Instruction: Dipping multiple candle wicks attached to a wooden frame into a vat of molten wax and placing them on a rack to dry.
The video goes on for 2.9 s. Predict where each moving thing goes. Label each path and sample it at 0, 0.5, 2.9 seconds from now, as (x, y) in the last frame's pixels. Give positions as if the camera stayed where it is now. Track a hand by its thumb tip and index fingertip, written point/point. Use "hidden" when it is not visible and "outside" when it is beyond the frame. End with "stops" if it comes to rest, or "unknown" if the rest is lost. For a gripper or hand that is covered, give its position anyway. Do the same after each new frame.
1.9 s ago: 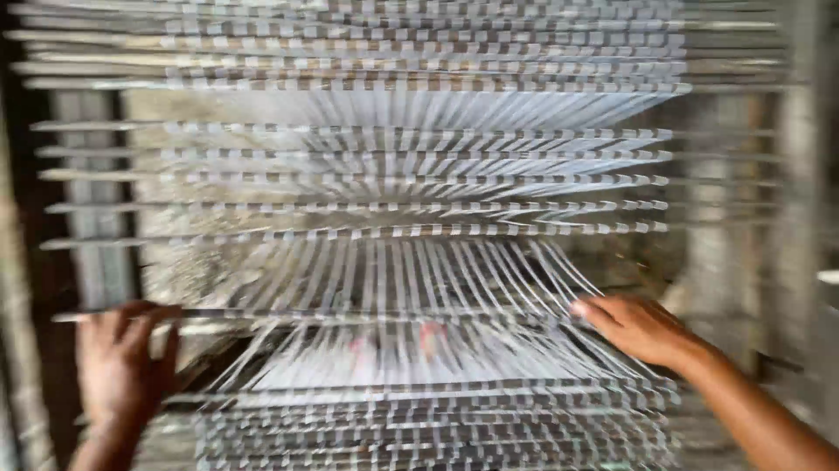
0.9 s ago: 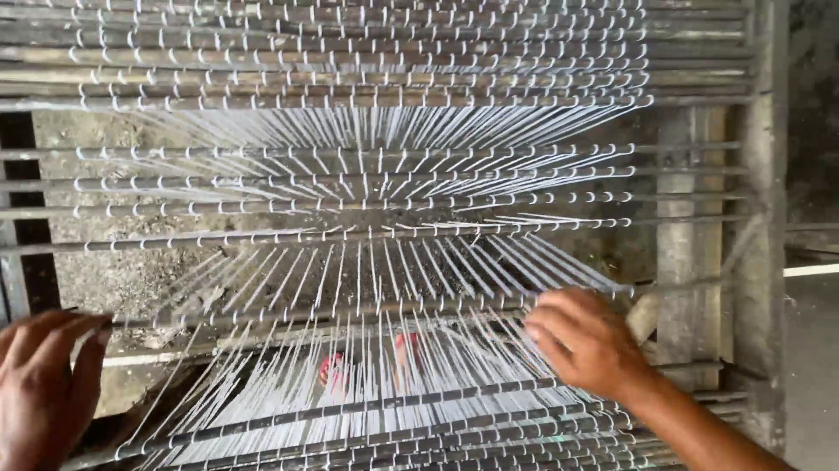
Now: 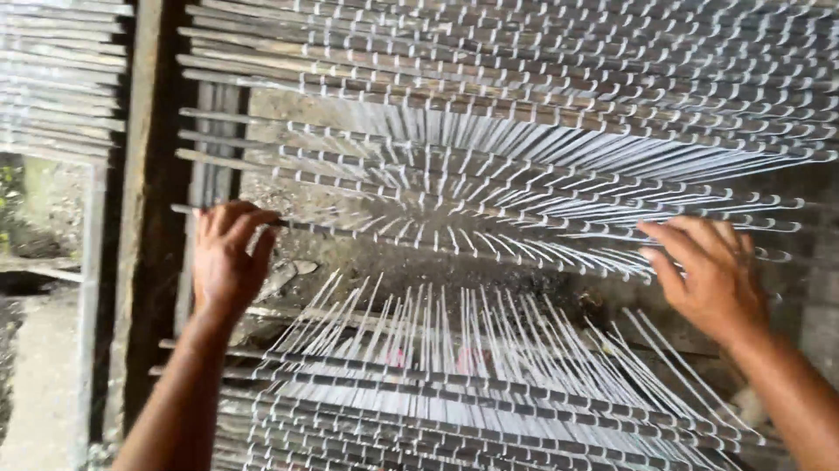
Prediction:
wooden rod with white wicks: (472, 253) (455, 345) hidden
batch of wooden rods with white wicks: (472, 442) (472, 442) (466, 341)
left hand: (272, 234)/(274, 218) (245, 363)/(235, 331) (313, 315)/(298, 289)
right hand: (647, 254)/(642, 227) (624, 392)/(612, 371) (708, 381)/(752, 352)

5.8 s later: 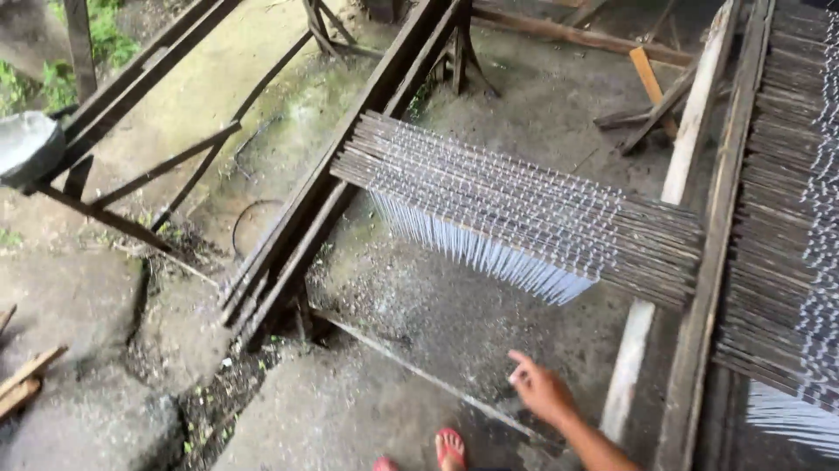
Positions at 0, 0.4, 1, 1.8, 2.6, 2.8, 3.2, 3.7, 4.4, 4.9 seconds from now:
row of wooden rods with white wicks: (518, 196) (518, 196) (500, 192) (450, 208) (466, 238) stops
bundle of wooden rods with hanging wicks: (498, 230) (498, 230) (475, 235) (430, 243) (449, 316) (449, 323) (432, 323) (424, 319) (425, 344) (397, 427)
bundle of wooden rods with hanging wicks: (506, 216) (506, 216) (483, 217) (440, 222) (449, 269) stops
right hand: (517, 378)/(511, 353) (523, 241)/(537, 223) (545, 168)/(569, 163) (533, 207)/(557, 199) (503, 361)/(509, 355) (504, 367)/(511, 363) (502, 371)/(508, 369) (499, 376)/(505, 373) (485, 412)/(490, 413) outside

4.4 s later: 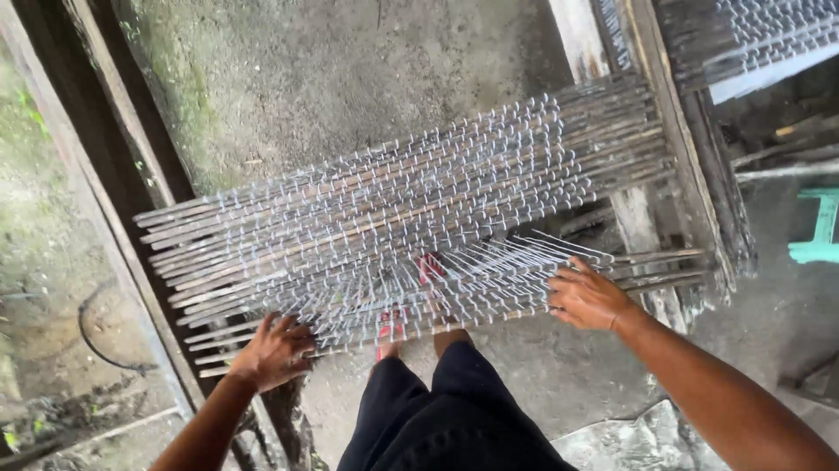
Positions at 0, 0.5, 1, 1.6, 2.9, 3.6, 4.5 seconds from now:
bundle of wooden rods with hanging wicks: (452, 311) (526, 417) outside outside outside outside outside
left hand: (310, 379)/(316, 357) (375, 368)/(380, 359) outside outside outside outside outside
right hand: (556, 319)/(556, 313) outside unknown

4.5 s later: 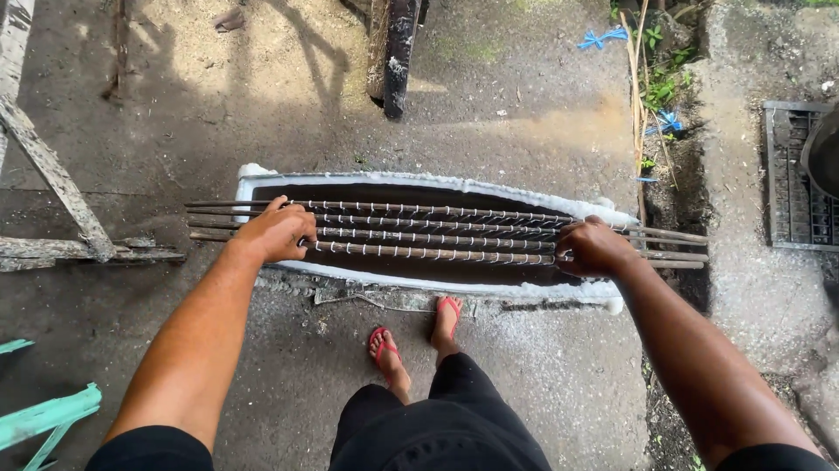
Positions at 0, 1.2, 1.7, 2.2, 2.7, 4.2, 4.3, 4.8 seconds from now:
bundle of wooden rods with hanging wicks: (446, 235) (477, 149) (216, 170) outside outside outside stops
left hand: (302, 252)/(308, 247) (254, 195)/(262, 183) (41, 384)/(35, 368) outside outside outside outside outside

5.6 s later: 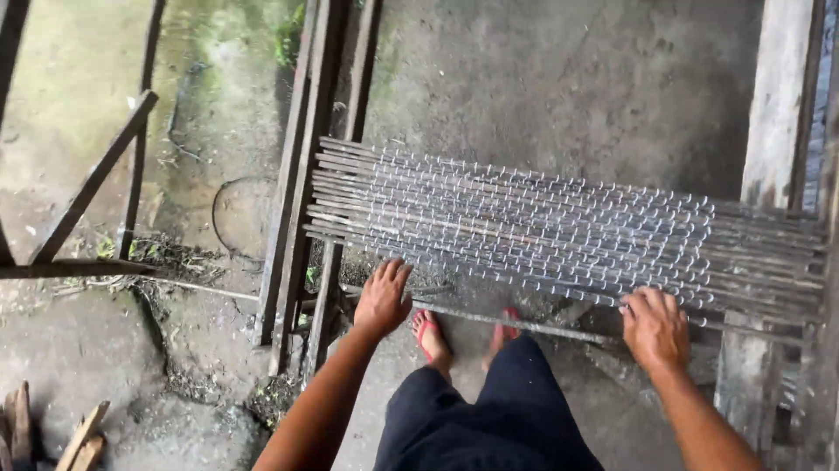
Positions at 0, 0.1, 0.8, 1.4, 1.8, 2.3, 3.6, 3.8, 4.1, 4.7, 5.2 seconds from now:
bundle of wooden rods with hanging wicks: (537, 266) (530, 271) (524, 286) (510, 285) (514, 306) (554, 449) outside outside outside outside outside
left hand: (408, 301)/(410, 271) (407, 291)/(410, 260) (394, 281)/(406, 273) (395, 281)/(414, 273) (394, 297)/(408, 289) (450, 344)/(468, 353) outside outside outside outside outside
right hand: (626, 312)/(627, 304) (622, 315)/(624, 307) (618, 330)/(619, 321) (614, 335)/(612, 327) (606, 366)/(606, 359) outside outside outside outside outside outside

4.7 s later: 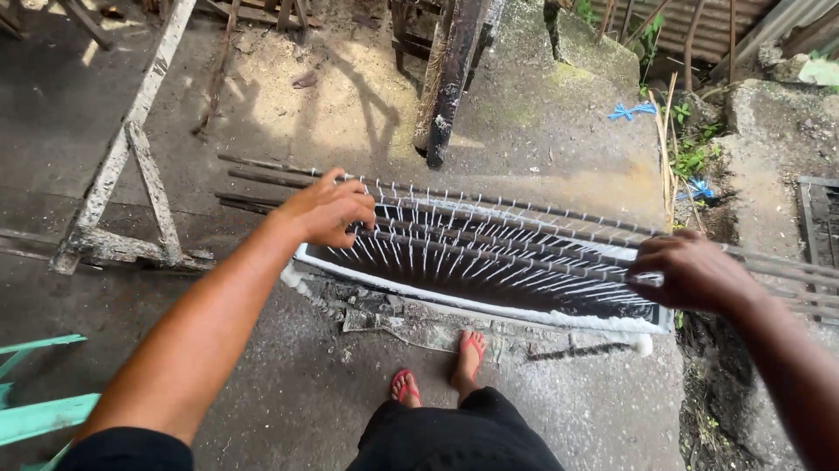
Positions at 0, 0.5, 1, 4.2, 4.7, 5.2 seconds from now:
bundle of wooden rods with hanging wicks: (505, 235) (504, 238) (501, 235) outside outside outside
left hand: (354, 242)/(371, 232) (351, 242)/(366, 233) (355, 240)/(369, 234) outside outside outside
right hand: (631, 288)/(620, 275) (621, 290)/(618, 277) (634, 291)/(628, 281) outside outside outside

